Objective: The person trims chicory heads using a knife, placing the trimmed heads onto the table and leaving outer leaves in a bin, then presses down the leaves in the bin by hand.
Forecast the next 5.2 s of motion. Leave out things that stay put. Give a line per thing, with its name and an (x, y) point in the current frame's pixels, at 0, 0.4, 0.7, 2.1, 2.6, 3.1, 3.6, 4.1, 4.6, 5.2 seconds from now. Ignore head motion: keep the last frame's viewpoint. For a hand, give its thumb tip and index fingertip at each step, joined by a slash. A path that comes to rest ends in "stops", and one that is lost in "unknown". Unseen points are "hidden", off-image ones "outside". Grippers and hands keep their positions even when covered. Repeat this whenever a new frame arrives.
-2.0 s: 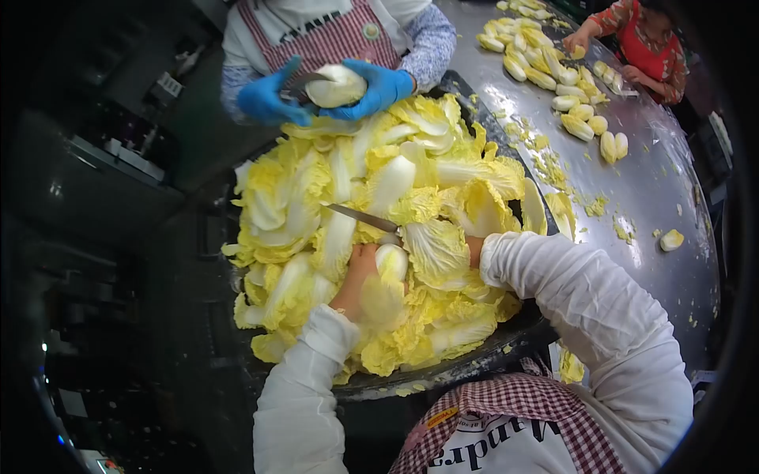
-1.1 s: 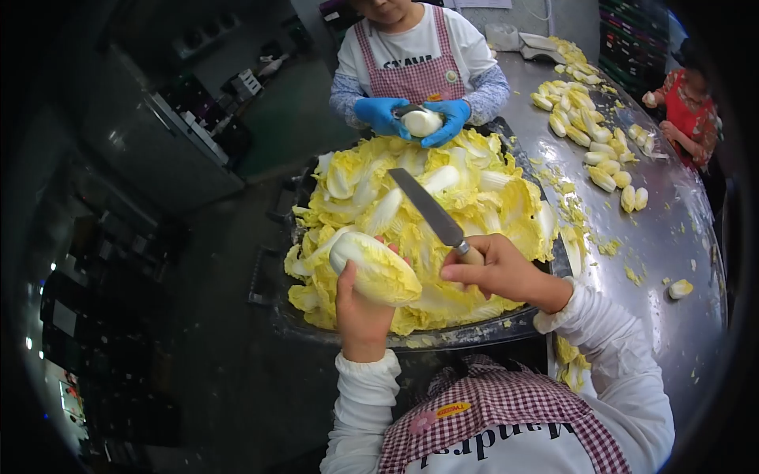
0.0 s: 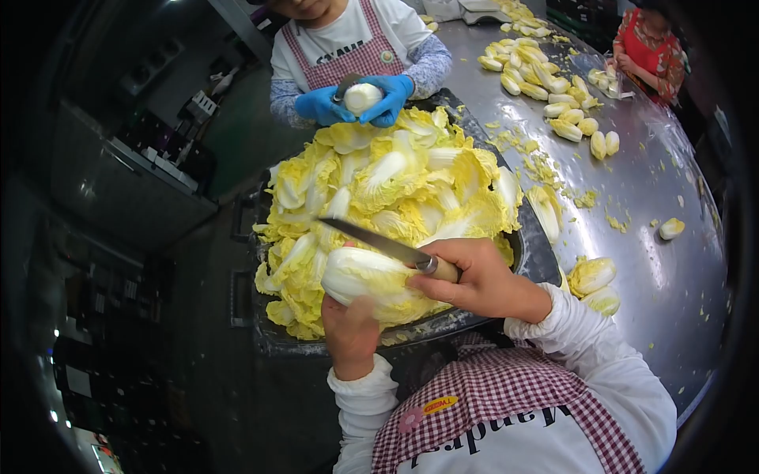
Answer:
knife with wooden handle: (394, 249) (410, 181) (393, 231) (452, 194) (421, 252) (500, 178) (414, 167) (401, 246) (417, 245) (412, 229)
pale yellow chicory head: (379, 282) (370, 288) (354, 299) (382, 292) (377, 274) (373, 299) (352, 298) (368, 286) (377, 294) (381, 297)
left hand: (366, 300)/(350, 251) (341, 294)/(359, 251) (319, 298)/(348, 255) (356, 295)/(372, 257) (356, 276)/(365, 248) (348, 302)/(370, 258) (309, 297)/(336, 265) (344, 302)/(360, 258) (371, 294)/(362, 263) (352, 327)/(357, 252)
right hand: (415, 284)/(420, 267) (434, 228)/(436, 213) (412, 286)/(412, 242) (425, 292)/(422, 270) (413, 300)/(409, 261) (449, 235)/(446, 219) (441, 207)/(441, 180) (399, 320)/(400, 285) (422, 321)/(417, 296) (421, 315)/(419, 295)

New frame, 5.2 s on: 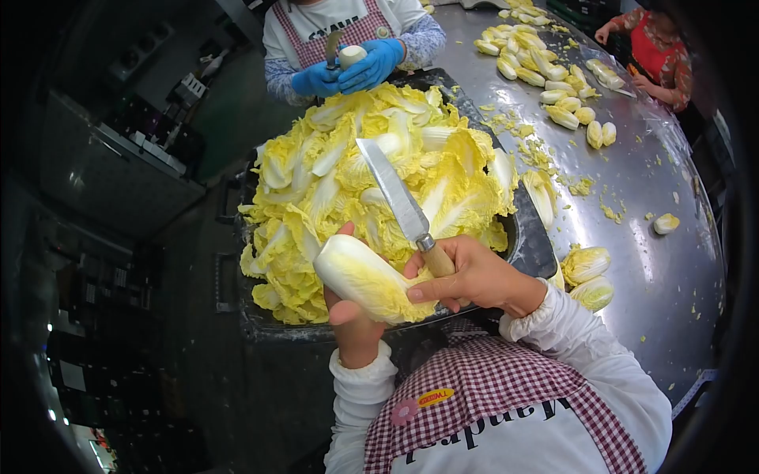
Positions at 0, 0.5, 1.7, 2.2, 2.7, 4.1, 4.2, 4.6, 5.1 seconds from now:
knife with wooden handle: (404, 209) (446, 180) (388, 229) (406, 227) (455, 226) (428, 190) (423, 191) (435, 179) (518, 93)
pale yellow chicory head: (370, 281) (358, 304) (374, 258) (373, 264) (377, 262) (378, 252) (377, 257) (377, 265) (331, 284)
left hand: (339, 313)/(345, 232) (348, 309)/(356, 250) (343, 260)/(353, 227) (327, 256)/(352, 230) (325, 261)/(351, 227) (367, 255)/(361, 220) (365, 259)/(360, 224) (362, 272)/(349, 232) (315, 288)/(339, 252)
right hand: (412, 300)/(411, 279) (471, 275)/(446, 259) (398, 290)/(399, 246) (402, 310)/(404, 243) (414, 287)/(413, 252) (414, 266)/(414, 239) (414, 263)/(416, 242) (420, 281)/(416, 244) (485, 191)/(469, 163)

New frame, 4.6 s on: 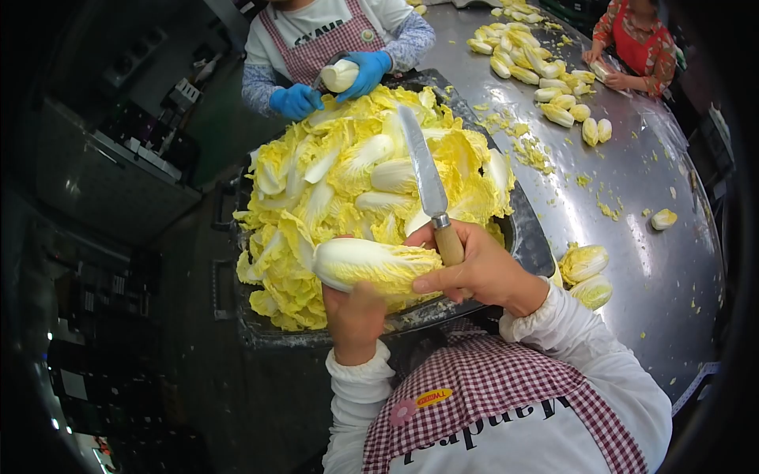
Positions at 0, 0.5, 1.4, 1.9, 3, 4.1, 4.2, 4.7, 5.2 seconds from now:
knife with wooden handle: (429, 184) (513, 95) (414, 221) (404, 241) (617, 225) (655, 245) (600, 228) (382, 311) (369, 295)
pale yellow chicory head: (374, 269) (328, 289) (366, 275) (375, 283) (577, 142) stops
pale yellow chicory head: (591, 293) (591, 293) (591, 293) (591, 293) (591, 293) (600, 296) (557, 296) (377, 286) (359, 288)
left hand: (358, 280)/(343, 238) (311, 297)/(334, 259) (309, 280)/(337, 239) (317, 278)/(356, 242) (494, 281)/(499, 268) (529, 327)/(525, 259) (546, 357)/(538, 251) (416, 310)/(374, 266) (395, 304)/(350, 266)
right hand: (416, 287)/(411, 250) (480, 196)/(463, 167) (400, 306)/(399, 258) (410, 311)/(406, 266) (609, 247)/(619, 249) (606, 303)/(610, 256) (561, 321)/(559, 260) (442, 306)/(444, 281) (422, 283)/(431, 270)

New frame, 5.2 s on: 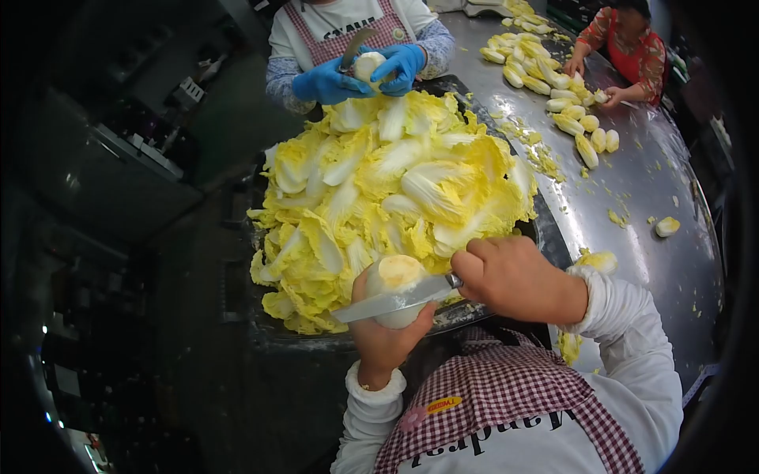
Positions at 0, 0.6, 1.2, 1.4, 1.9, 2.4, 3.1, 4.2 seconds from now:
knife with wooden handle: (409, 295) (454, 214) (453, 206) (498, 169) (446, 225) (431, 187) (443, 176) (450, 184)
pale yellow chicory head: (397, 288) (391, 299) (432, 262) (458, 219) (431, 260) (386, 275) (410, 274) (410, 271)
left hand: (433, 304)/(388, 265) (429, 308)/(389, 271) (435, 275)/(404, 233) (404, 264)/(376, 236) (447, 279)/(410, 236) (361, 282)/(365, 245) (418, 285)/(386, 247) (421, 283)/(382, 244)
right hand: (462, 282)/(473, 268) (491, 220)/(493, 210) (466, 305)/(439, 249) (476, 245)/(470, 227) (457, 291)/(448, 236) (451, 233)/(461, 189) (448, 229)/(460, 233) (453, 247)/(440, 238)

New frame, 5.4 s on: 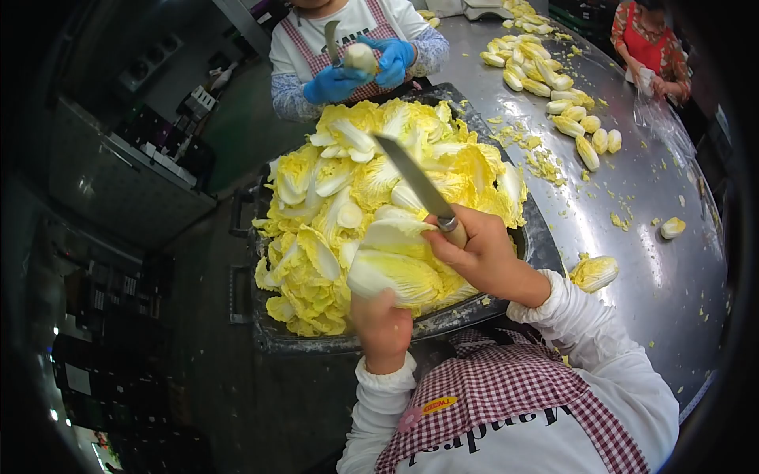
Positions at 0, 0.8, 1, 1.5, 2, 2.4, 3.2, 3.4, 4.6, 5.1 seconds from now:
knife with wooden handle: (422, 187) (420, 153) (377, 215) (426, 178) (380, 246) (420, 270) (383, 255) (394, 257) (388, 252) (418, 208)
pale yellow chicory head: (395, 277) (370, 279) (375, 283) (383, 284) (383, 280) (383, 280) (384, 289) (384, 293) (384, 275) (400, 283)
left hand: (390, 293)/(370, 248) (351, 300)/(346, 259) (359, 297)/(356, 260) (393, 295)/(374, 253) (379, 287)/(364, 246) (393, 297)/(363, 256) (388, 297)/(376, 258) (395, 303)/(375, 257) (398, 282)/(367, 251) (420, 298)/(378, 250)
right hand: (428, 241)/(433, 232) (423, 176)/(430, 146) (403, 287)/(393, 229) (427, 238)/(420, 212) (408, 294)/(409, 262) (414, 286)/(413, 264) (407, 305)/(401, 272) (412, 302)/(407, 277) (412, 296)/(415, 260) (431, 273)/(428, 265)

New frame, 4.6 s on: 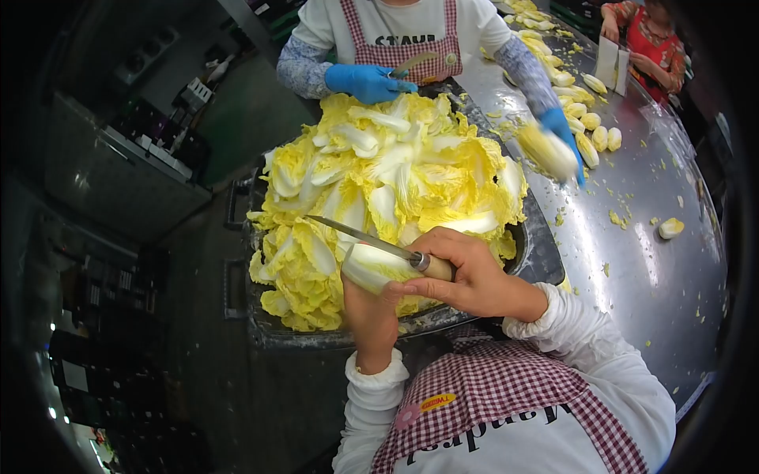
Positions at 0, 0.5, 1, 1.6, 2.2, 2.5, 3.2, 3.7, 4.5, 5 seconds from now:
knife with wooden handle: (385, 246) (417, 202) (417, 145) (572, 180) (634, 205) (566, 258) (603, 201) (487, 205) (407, 319) (398, 310)
pale yellow chicory head: (382, 271) (395, 281) (361, 303) (509, 221) (609, 169) stops
pale yellow chicory head: hidden hidden hidden hidden (594, 281) (591, 281) (657, 240) (534, 269) (401, 291) (398, 295)
left hand: (395, 278)/(364, 246) (417, 294)/(375, 244) (325, 296)/(382, 259) (431, 287)/(423, 235) (484, 290)/(488, 260) (490, 293)/(495, 267) (530, 311)/(529, 240) (478, 314)/(444, 257) (438, 306)/(392, 271) (433, 311)/(387, 273)
right hand: (410, 292)/(413, 256) (429, 269)/(426, 260) (432, 195)/(439, 177) (549, 218)/(526, 207) (618, 205)/(617, 205) (549, 297)/(567, 276) (594, 254)/(573, 230) (493, 282)/(467, 268) (468, 306)/(461, 283) (459, 294)/(463, 279)

